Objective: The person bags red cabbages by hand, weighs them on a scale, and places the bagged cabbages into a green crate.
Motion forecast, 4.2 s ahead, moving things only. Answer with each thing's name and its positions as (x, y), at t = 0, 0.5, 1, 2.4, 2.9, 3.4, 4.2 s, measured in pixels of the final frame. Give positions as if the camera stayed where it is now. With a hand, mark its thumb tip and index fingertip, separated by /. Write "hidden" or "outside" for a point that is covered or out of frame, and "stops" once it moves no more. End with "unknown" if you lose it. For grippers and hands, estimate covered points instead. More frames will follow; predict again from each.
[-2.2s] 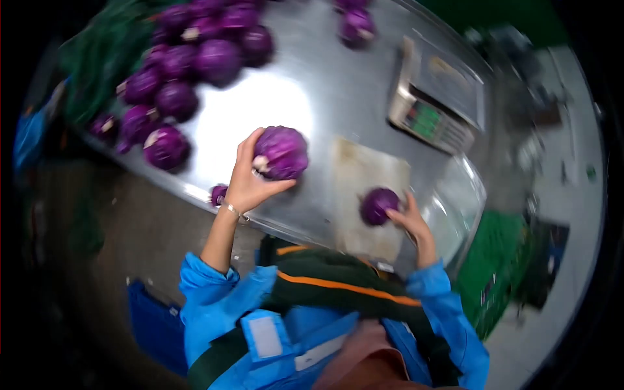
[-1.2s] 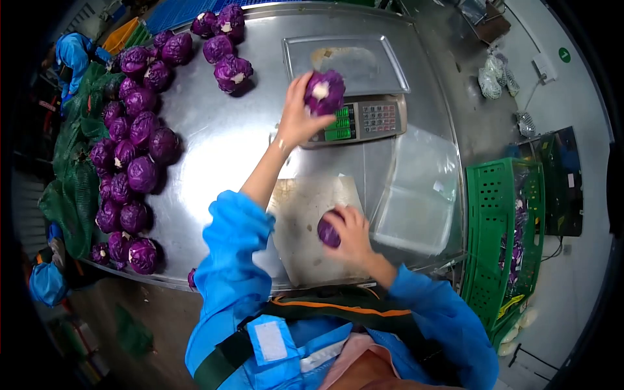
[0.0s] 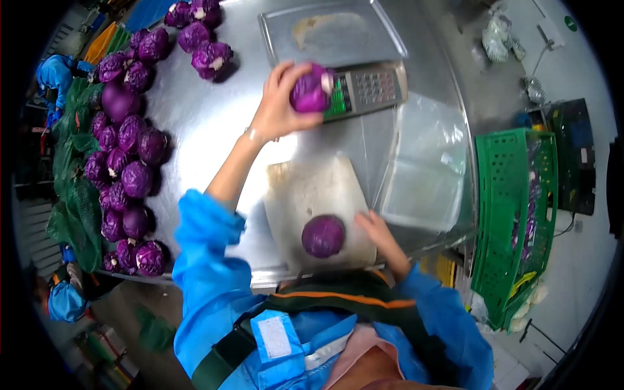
bright red cabbage: (310, 89) (314, 199) (344, 192) (342, 193) (341, 193) (325, 163) (324, 170)
small dark red cabbage: (323, 236) (323, 236) hidden (341, 243) (342, 242) (329, 204) (288, 243)
stained translucent plastic sheet: (318, 214) (314, 217) (338, 209) (348, 225) (343, 227) (342, 215) (590, 150)
clear plastic bag: hidden hidden hidden (329, 165) (333, 203) (322, 226) (315, 254)
left hand: (314, 117)/(309, 68) (258, 226)/(259, 218) (343, 237)/(320, 213) (304, 198)/(302, 194) (311, 241)/(307, 237) (267, 241)/(275, 249) (299, 268)/(299, 277)
right hand: (356, 216)/(358, 211) (342, 218)/(349, 209) (341, 214)/(352, 192) (359, 191)/(357, 184) (368, 228)/(366, 222) (388, 244)/(379, 245) (558, 340)/(571, 334)

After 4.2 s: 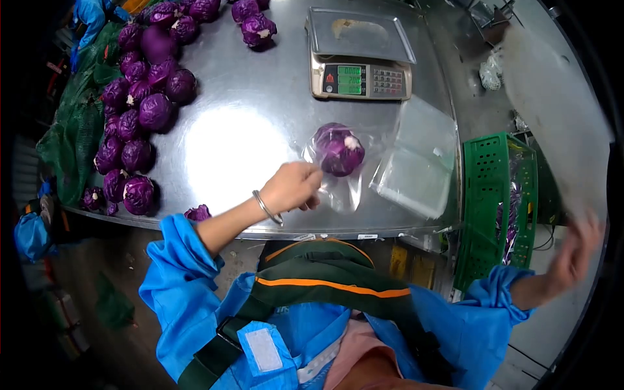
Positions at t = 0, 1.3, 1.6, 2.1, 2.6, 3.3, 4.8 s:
bright red cabbage: (331, 140) (331, 140) (331, 140) (309, 171) (304, 199) (332, 171) hidden
small dark red cabbage: (342, 154) (342, 154) (342, 154) (308, 166) (302, 231) (394, 212) hidden
stained translucent plastic sheet: (556, 122) (430, 164) (430, 164) (430, 164) (430, 164) (430, 164) (383, 159)
clear plastic bag: (335, 168) (303, 188) (300, 188) (316, 167) (305, 212) (380, 195) hidden
left hand: (320, 174)/(316, 189) (262, 218)/(265, 226) (248, 216)/(256, 206) (266, 136)/(275, 145) (276, 220)/(275, 232) (378, 192)/(391, 169) (342, 184)/(323, 151)
right hand: (569, 227)/(578, 207) (396, 297)/(396, 293) (352, 238)/(340, 225) (384, 151)/(378, 154) (334, 236)/(337, 239) (423, 184)/(412, 167) (447, 157)/(444, 143)

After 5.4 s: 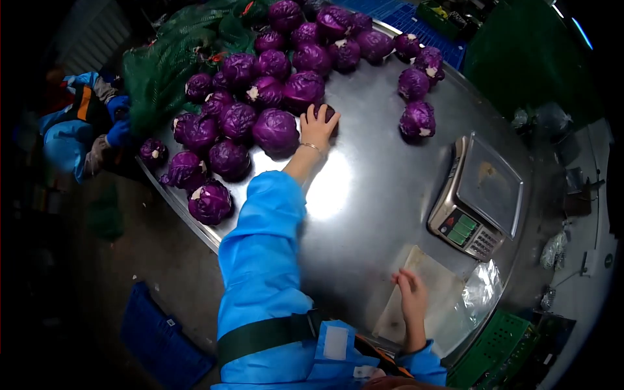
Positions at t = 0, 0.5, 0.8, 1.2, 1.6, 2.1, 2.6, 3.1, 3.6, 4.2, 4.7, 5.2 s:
stained translucent plastic sheet: (421, 295) (421, 295) (421, 295) (421, 295) (421, 295) (420, 298) (420, 302) (423, 316) (459, 338) (414, 383) (409, 383) (419, 357)
dark red cabbage: (323, 120) (331, 242) (283, 255) stops
large red cabbage: (276, 132) (283, 124) (351, 146) (505, 194) (506, 202) (513, 196) (417, 298) (431, 307) (462, 329) hidden hidden (429, 351)
left hand: (331, 139)/(339, 114) (284, 146)/(298, 117) (351, 172)/(345, 123) (273, 359)/(322, 362) (400, 348)/(415, 331) (385, 301)/(388, 281) (391, 307)/(397, 282) (420, 306)/(423, 287) (461, 363)/(476, 355) (434, 331)/(443, 330) (434, 327)/(440, 328) (444, 331)/(447, 329)
right hand: (401, 278)/(401, 269) (322, 254)/(340, 222) (396, 205)/(382, 190) (496, 195)/(521, 196) (536, 229)/(538, 238) (520, 190)/(520, 187) (409, 317)/(440, 299) (445, 306)/(444, 298) (464, 331)/(455, 318) (428, 389)/(416, 382) (423, 388)/(412, 382) (440, 357)/(439, 341)

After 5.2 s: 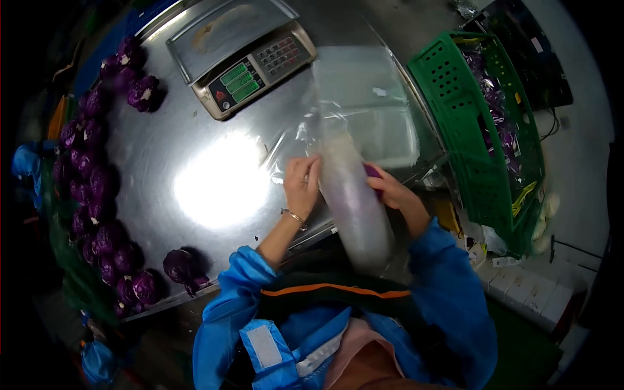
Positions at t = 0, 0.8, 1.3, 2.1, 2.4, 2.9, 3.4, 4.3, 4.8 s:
stained translucent plastic sheet: (353, 203) (316, 195) (316, 186) (296, 179) (291, 179) (278, 126) (374, 124) (310, 98) (310, 98)
large red cabbage: (359, 185) (305, 180) (306, 164) (288, 176) (280, 179) (239, 155) (251, 170) stops
clear plastic bag: (312, 146) (296, 151) (294, 153) (282, 171) (276, 180) (234, 164) (246, 186) (238, 210) (231, 210)
left hand: (315, 163)/(315, 157) (268, 180)/(275, 177) (269, 189)/(266, 194) (276, 217)/(272, 213) (269, 224)/(267, 220) (177, 187)/(181, 189) (216, 230)/(217, 225) (215, 255)/(226, 256) (208, 252)/(224, 251)
right hand: (366, 180)/(361, 164) (330, 172)/(324, 158) (334, 174)/(331, 172) (311, 169)/(310, 161) (309, 183)/(315, 189) (272, 128)/(269, 137) (413, 212)/(417, 185) (231, 276)/(230, 270) (222, 268)/(215, 265)

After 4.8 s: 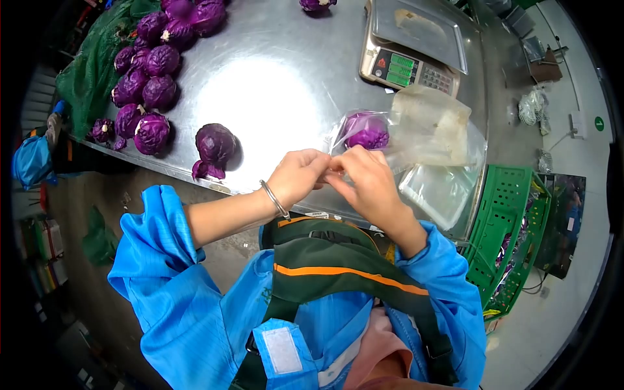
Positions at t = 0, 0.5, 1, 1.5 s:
large red cabbage: (366, 133) (366, 133) (340, 160) (316, 180)
clear plastic bag: (359, 144) (353, 162) (351, 148) (323, 184)
left hand: (328, 155)/(334, 167) (293, 153)/(289, 132) (303, 118)/(304, 136) (311, 176)/(322, 145)
right hand: (334, 179)/(336, 171) (436, 249)/(439, 230) (403, 143)/(399, 152) (343, 193)/(354, 164)

